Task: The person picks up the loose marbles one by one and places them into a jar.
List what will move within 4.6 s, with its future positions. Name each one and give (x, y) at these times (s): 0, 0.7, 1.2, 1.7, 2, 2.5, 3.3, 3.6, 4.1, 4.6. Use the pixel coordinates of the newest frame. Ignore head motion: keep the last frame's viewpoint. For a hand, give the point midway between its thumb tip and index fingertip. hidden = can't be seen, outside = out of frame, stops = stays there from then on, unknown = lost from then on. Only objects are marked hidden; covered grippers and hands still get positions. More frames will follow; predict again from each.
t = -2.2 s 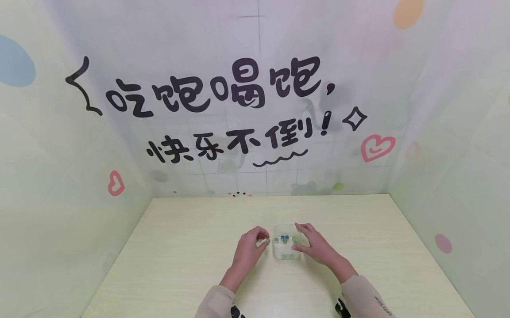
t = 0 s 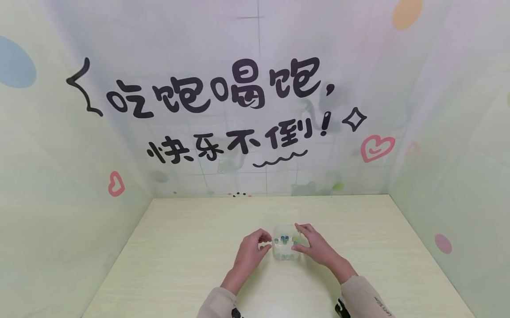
pale green glass marble: hidden (261, 248) (261, 248) (261, 248) (261, 248) (261, 248) (262, 245) (264, 242) (269, 239) (272, 237)

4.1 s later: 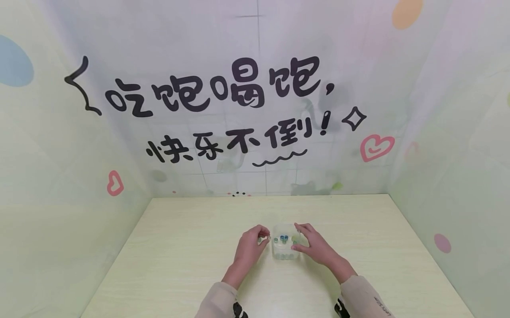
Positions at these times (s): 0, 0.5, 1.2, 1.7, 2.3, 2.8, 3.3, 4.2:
left hand: (262, 236) (265, 236) (268, 237) (265, 236) (258, 235) (245, 229) (241, 235) (245, 240)

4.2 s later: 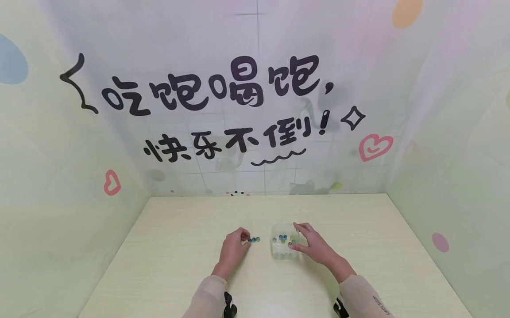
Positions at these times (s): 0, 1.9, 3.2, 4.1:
blue glass marble: (250, 239) (255, 236) (272, 236) (279, 242)
left hand: (243, 239) (248, 235) (265, 235) (258, 233)

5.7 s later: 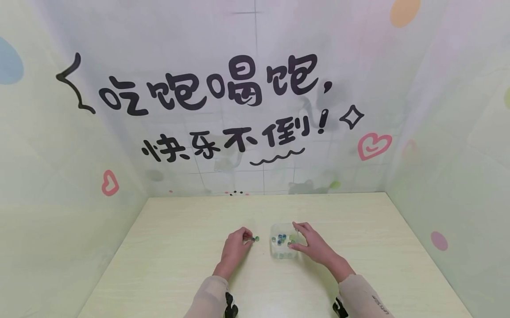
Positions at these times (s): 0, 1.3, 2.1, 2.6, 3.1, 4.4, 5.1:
blue-green glass marble: (253, 238) (252, 238) (251, 238) (253, 236) (257, 233) (272, 235) (275, 243)
left hand: (246, 239) (245, 239) (244, 238) (246, 235) (250, 233) (265, 234) (260, 232)

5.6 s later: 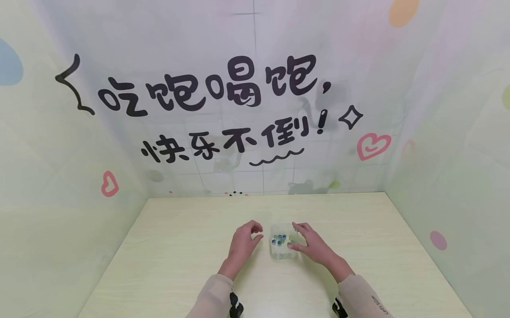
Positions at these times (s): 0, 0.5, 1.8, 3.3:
green glass marble: hidden hidden (257, 239) (272, 233)

